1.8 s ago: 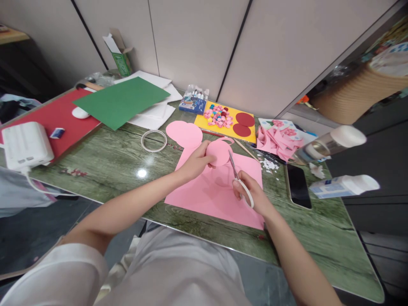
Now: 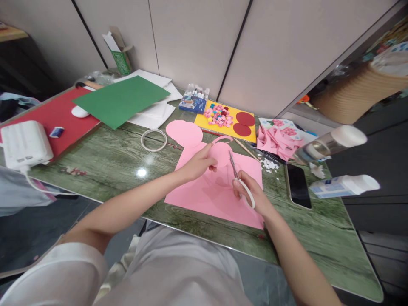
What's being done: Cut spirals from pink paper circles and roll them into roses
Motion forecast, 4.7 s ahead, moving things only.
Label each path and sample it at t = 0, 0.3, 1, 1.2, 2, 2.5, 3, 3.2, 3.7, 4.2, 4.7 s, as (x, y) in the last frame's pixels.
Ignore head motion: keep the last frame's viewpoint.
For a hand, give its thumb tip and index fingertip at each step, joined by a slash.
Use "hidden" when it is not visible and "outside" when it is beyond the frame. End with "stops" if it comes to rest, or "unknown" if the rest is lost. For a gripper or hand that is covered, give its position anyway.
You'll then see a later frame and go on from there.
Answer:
left hand: (216, 163)/(223, 154) (215, 160)/(218, 155) (219, 164)/(226, 152) (219, 163)/(227, 150) (216, 162)/(223, 143) (216, 161)/(219, 152) (214, 160)/(218, 154) (215, 162)/(221, 151) (213, 158)/(215, 153) (217, 161)/(220, 152) (217, 162)/(221, 153)

